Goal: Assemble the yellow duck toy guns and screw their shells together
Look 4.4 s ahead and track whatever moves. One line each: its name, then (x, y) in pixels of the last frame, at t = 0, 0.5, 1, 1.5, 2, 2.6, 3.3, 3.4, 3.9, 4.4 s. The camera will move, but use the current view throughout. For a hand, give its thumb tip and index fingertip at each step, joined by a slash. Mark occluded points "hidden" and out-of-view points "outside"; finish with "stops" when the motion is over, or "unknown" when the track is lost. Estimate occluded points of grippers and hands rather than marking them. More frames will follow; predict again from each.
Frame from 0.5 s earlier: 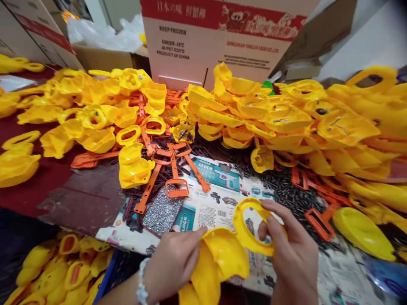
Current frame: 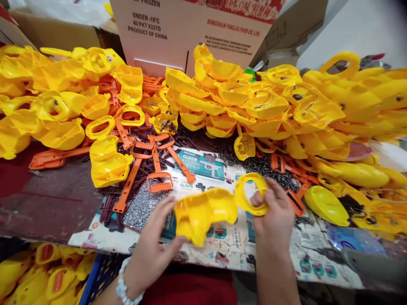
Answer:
yellow duck shell half with loop handle: (215, 210) (213, 215) (201, 218) (203, 218) (201, 219) (202, 218) (204, 221) (204, 219) (198, 217) (193, 222)
orange trigger lever: (180, 164) (180, 164) (180, 164) (180, 164) (180, 164) (180, 164) (180, 164) (180, 164) (179, 158) (210, 275)
left hand: (177, 236)/(175, 208) (231, 261)/(228, 231) (221, 265)/(219, 233) (221, 259)/(217, 232) (222, 262)/(217, 234) (221, 263)/(218, 235) (222, 260)/(219, 235) (222, 259)/(218, 234) (219, 266)/(215, 237) (192, 231)/(198, 240)
right hand: (266, 188)/(267, 180) (271, 246)/(267, 242) (195, 151)/(197, 152) (203, 196)/(201, 200) (197, 192)/(197, 198) (185, 158)/(185, 156) (208, 192)/(205, 194) (207, 195)/(205, 196) (191, 169)/(192, 167) (218, 251)/(211, 248)

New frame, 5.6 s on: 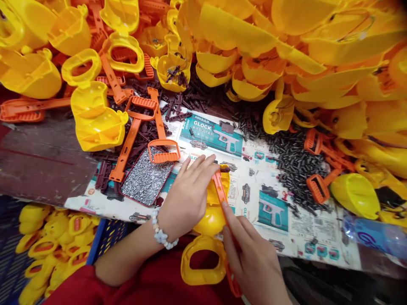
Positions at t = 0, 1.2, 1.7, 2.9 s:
yellow duck shell half with loop handle: (211, 216) (208, 241) (211, 223) (211, 223)
orange trigger lever: (225, 208) (208, 247) (214, 232) (210, 236)
small dark brown plastic pin: (225, 169) (216, 192) (209, 179) (211, 178)
left hand: (200, 185)/(219, 169) (213, 195)/(208, 189) (205, 178)/(203, 177) (204, 186)/(206, 174)
right hand: (231, 231)/(224, 205) (217, 278)/(207, 266) (275, 164)/(269, 161) (214, 193)/(209, 194)

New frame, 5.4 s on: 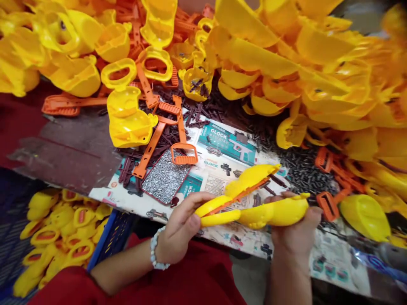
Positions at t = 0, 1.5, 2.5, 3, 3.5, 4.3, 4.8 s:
yellow duck shell half with loop handle: (245, 185) (248, 183) (244, 180) (153, 172) (180, 129) (228, 186) (223, 187)
orange trigger lever: (234, 198) (246, 203) (245, 187) (192, 241) (237, 224) (287, 217) (278, 209)
yellow duck shell half with eye: (267, 213) (261, 207) (254, 194) (121, 259) (195, 179) (227, 212) (228, 215)
left hand: (197, 216)/(212, 199) (206, 228)/(220, 215) (212, 219)/(205, 211) unknown
right hand: (305, 204)/(288, 194) (272, 198)/(298, 187) (280, 204)/(310, 201) (235, 222)/(230, 203) (272, 203)/(246, 201) (214, 224)/(225, 192) (216, 229)/(229, 189)

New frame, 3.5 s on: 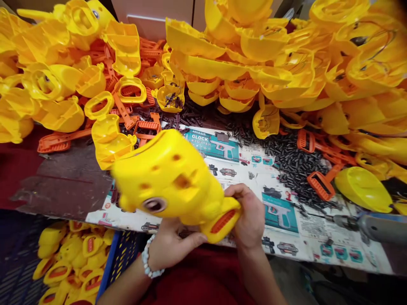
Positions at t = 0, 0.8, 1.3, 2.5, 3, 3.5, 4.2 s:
yellow duck shell half with loop handle: (156, 144) (207, 187) (207, 189) (201, 192) (219, 200) (213, 193) (217, 165)
orange trigger lever: (222, 222) (259, 206) (256, 200) (255, 204) hidden hidden (308, 152)
yellow duck shell half with eye: (178, 186) (208, 211) (213, 215) (208, 219) (219, 223) (214, 213) (217, 188)
left hand: (200, 223)/(201, 212) (196, 204)/(198, 182) (195, 222)/(203, 198) (190, 227)/(194, 185) (211, 246)/(205, 193) (220, 237)/(207, 190) (165, 177)/(182, 168)
right hand: (247, 195)/(228, 198) (198, 225)/(204, 193) (204, 230)/(208, 190) (199, 228)/(206, 193) (226, 220)/(224, 194) (234, 206)/(224, 195) (271, 229)/(237, 208)

